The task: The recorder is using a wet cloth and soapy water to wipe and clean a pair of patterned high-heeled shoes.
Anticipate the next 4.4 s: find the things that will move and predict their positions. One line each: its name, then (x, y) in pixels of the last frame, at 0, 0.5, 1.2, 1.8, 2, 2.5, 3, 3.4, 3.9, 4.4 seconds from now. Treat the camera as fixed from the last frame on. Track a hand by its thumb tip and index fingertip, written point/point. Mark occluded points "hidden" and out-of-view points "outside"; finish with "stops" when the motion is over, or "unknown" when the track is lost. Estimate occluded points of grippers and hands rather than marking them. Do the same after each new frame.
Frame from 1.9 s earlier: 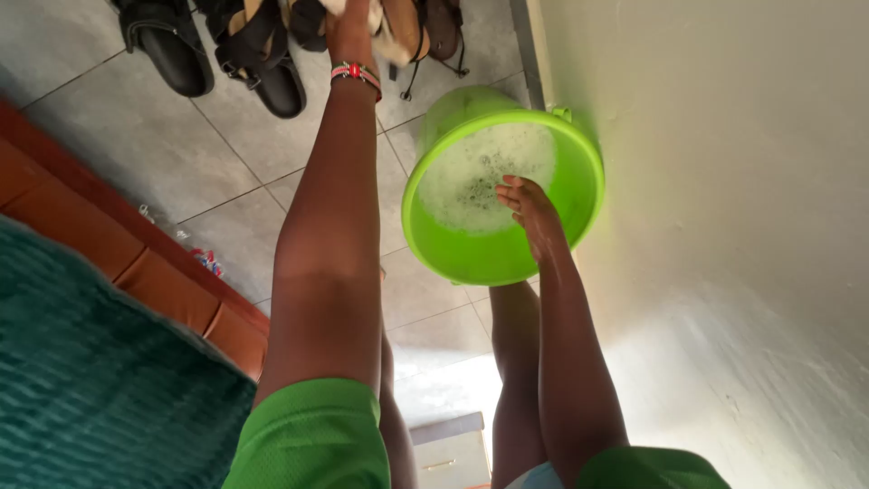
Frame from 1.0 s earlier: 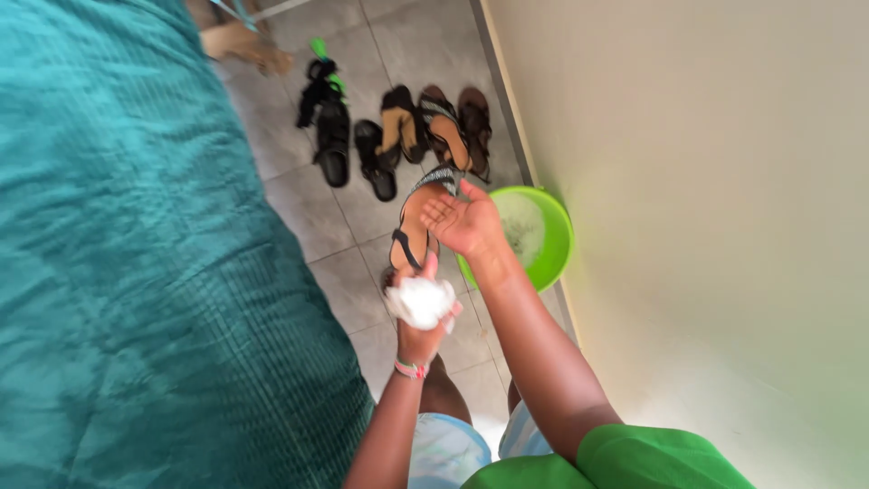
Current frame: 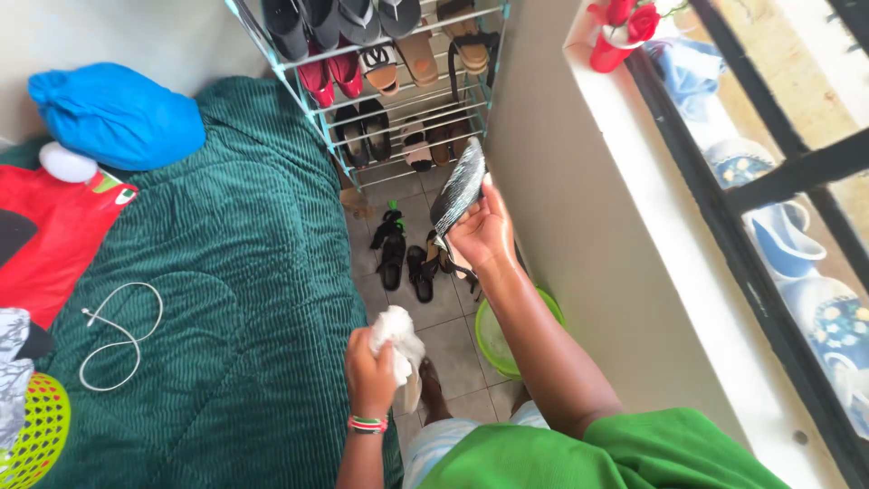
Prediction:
white cloth: (398, 346) (379, 344) (307, 379) (302, 306) (404, 259) (384, 188) (380, 167) (325, 163) (428, 242) (367, 207)
sparkly black high-heeled shoe: (458, 197) (511, 182) (493, 227) (451, 241) (455, 217) (454, 202) (453, 214) (444, 238) (446, 200) (504, 239)
left hand: (384, 339)/(373, 332) (348, 318)/(359, 302) (303, 369)/(323, 351) (399, 322)/(370, 285) (450, 274)/(428, 243) (413, 219)/(397, 189) (399, 186)/(377, 168) (333, 136)/(337, 122) (403, 201)/(382, 176) (398, 241)/(378, 208)
right hand: (487, 181)/(474, 177) (549, 168)/(528, 151) (536, 201)/(501, 186) (495, 209)/(454, 213) (447, 203)/(410, 215) (441, 185)/(396, 192) (443, 218)/(408, 212) (500, 218)/(480, 248) (502, 211)/(447, 232) (461, 292)/(462, 267)

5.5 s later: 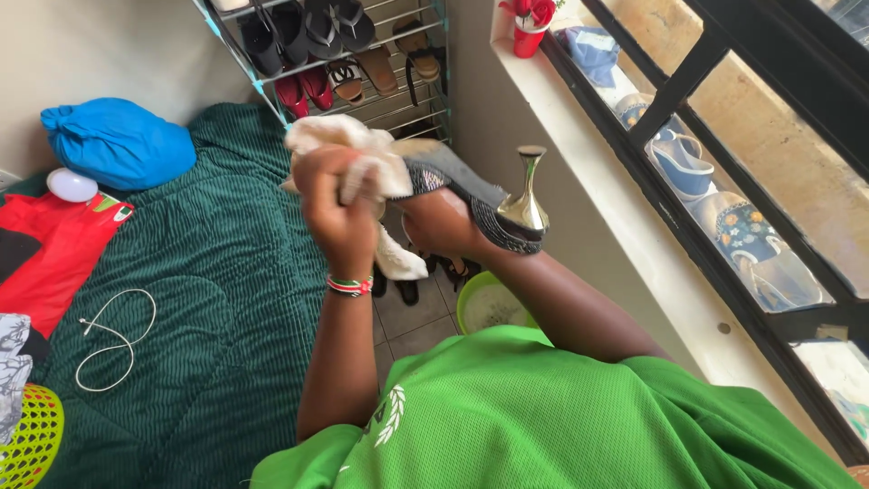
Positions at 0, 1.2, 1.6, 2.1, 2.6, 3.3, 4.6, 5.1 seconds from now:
white cloth: (350, 152) (333, 142) (355, 120) (352, 108) (379, 200) (403, 197) (457, 266) (468, 255)
sparkly black high-heeled shoe: (455, 183) (389, 159) (383, 152) (402, 147) (399, 125) (446, 186) (448, 138) (447, 129)
left hand: (375, 166)/(356, 158) (325, 158)/(297, 143) (332, 121)/(328, 91) (362, 170)/(352, 117) (415, 202)/(358, 174) (417, 195)/(407, 170) (488, 181)/(467, 134) (500, 169)/(450, 135)
right hand: (409, 217)/(380, 189) (413, 211)/(385, 178) (411, 206)/(372, 160) (429, 185)/(386, 138) (428, 175)/(401, 122) (483, 145)/(422, 133) (473, 111)/(441, 111) (474, 114)/(448, 106)

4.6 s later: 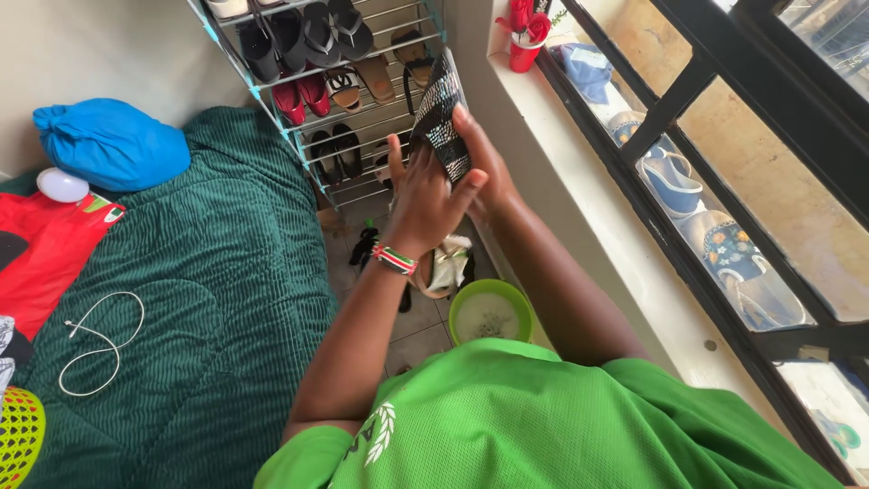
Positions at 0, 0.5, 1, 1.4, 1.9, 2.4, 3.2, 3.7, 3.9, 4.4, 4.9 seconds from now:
white cloth: (448, 262) (459, 252) (433, 209) (442, 272) (471, 258) (399, 212) (394, 173) (416, 226) (396, 220) (382, 220) (395, 224)
sparkly black high-heeled shoe: (441, 136) (441, 127) (489, 114) (504, 116) (495, 122) (490, 137) (490, 135) (466, 139) (466, 146) (462, 135) (467, 150)
left hand: (480, 179)/(460, 133) (492, 167)/(444, 133) (464, 257)/(458, 248) (403, 235)/(400, 234) (391, 250)/(400, 249) (364, 222)/(370, 205) (432, 199)/(425, 181) (389, 175)/(381, 182) (369, 182)/(366, 179) (372, 189)/(366, 180) (353, 195)/(359, 182)
right hand: (466, 109)/(435, 110) (467, 113)/(443, 105) (540, 65)/(490, 56) (568, 58)/(513, 52) (557, 59)/(522, 52) (531, 88)/(524, 106) (504, 114)/(533, 104) (459, 133)/(499, 103) (469, 129)/(503, 110) (456, 127)/(494, 90) (497, 121)/(508, 107)

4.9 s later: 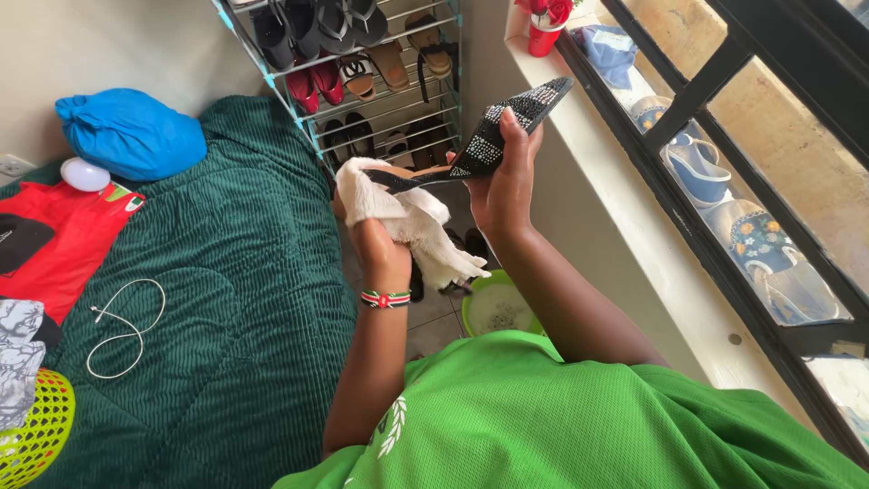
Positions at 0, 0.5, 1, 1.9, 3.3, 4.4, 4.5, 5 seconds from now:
white cloth: (405, 221) (424, 239) (393, 216) (360, 207) (386, 231) (435, 226) (445, 246) (391, 226)
sparkly black high-heeled shoe: (478, 147) (478, 145) (472, 150) (484, 140) (500, 126) (465, 122) (476, 118) (471, 166)
left hand: (362, 192)/(368, 179) (374, 189)/(391, 183) (420, 216)/(407, 204) (400, 207)/(392, 196) (381, 223)/(379, 206) (467, 242)/(468, 212) (473, 278)/(472, 240) (346, 206)/(363, 189)
right hand: (509, 117)/(520, 102) (496, 127)/(504, 72) (524, 132)/(507, 111) (557, 119)/(516, 124) (537, 105)/(540, 104) (503, 101)/(439, 95) (515, 97)/(450, 92) (505, 117)/(444, 127)

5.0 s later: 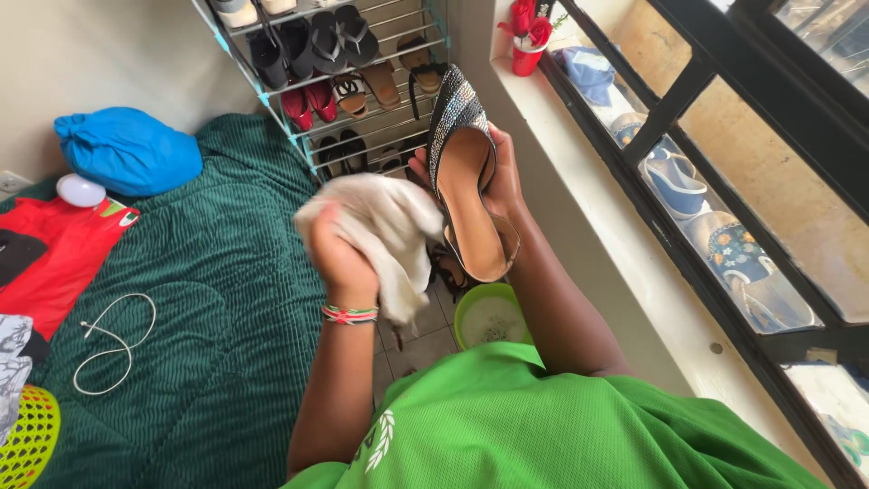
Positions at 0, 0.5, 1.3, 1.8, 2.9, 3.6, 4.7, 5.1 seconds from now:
white cloth: (383, 228) (421, 223) (378, 206) (372, 181) (372, 160) (389, 193) (357, 173) (427, 122)
sparkly black high-heeled shoe: (462, 170) (430, 158) (448, 171) (432, 189) (430, 205) (436, 189) (434, 184) (431, 206)
left hand: (339, 208)/(356, 192) (459, 233)/(456, 214) (402, 199)/(391, 183) (414, 187)/(392, 157) (363, 134)/(374, 130) (421, 182)/(407, 170) (398, 177)/(396, 179) (385, 147)/(388, 159)
right hand: (493, 122)/(435, 132) (455, 144)/(424, 147) (490, 134)/(442, 126) (452, 162)/(425, 152) (458, 167)/(451, 158) (478, 151)/(420, 158) (437, 206)/(431, 209) (430, 234)/(417, 238)

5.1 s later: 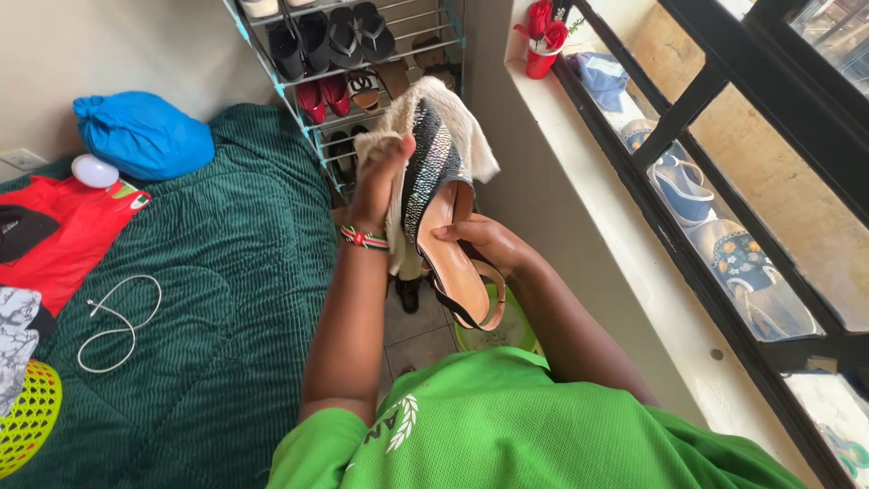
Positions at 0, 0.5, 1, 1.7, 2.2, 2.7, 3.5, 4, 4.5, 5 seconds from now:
white cloth: (441, 122) (438, 164) (383, 217) (421, 234) (410, 229) (396, 222) (331, 197) (315, 209) (447, 232) (409, 245)
sparkly black high-heeled shoe: (441, 204) (421, 190) (397, 178) (429, 152) (432, 164) (425, 158) (455, 154) (538, 142) (499, 163) (506, 160)
left hand: (399, 144)/(401, 157) (381, 180)/(391, 154) (340, 152)/(356, 144) (473, 239)/(463, 218) (398, 199)/(409, 199) (390, 215)/(391, 237) (308, 187)/(319, 164) (369, 211)/(354, 190) (490, 258)/(487, 216) (450, 247)/(433, 217)
right hand: (440, 231)/(425, 235) (509, 199)/(457, 213) (464, 270)/(441, 244) (502, 205)/(487, 210) (480, 195)/(461, 203) (481, 196)/(459, 207) (520, 186)/(494, 198) (566, 157)/(541, 169) (525, 159)/(465, 184) (535, 146)/(495, 162)

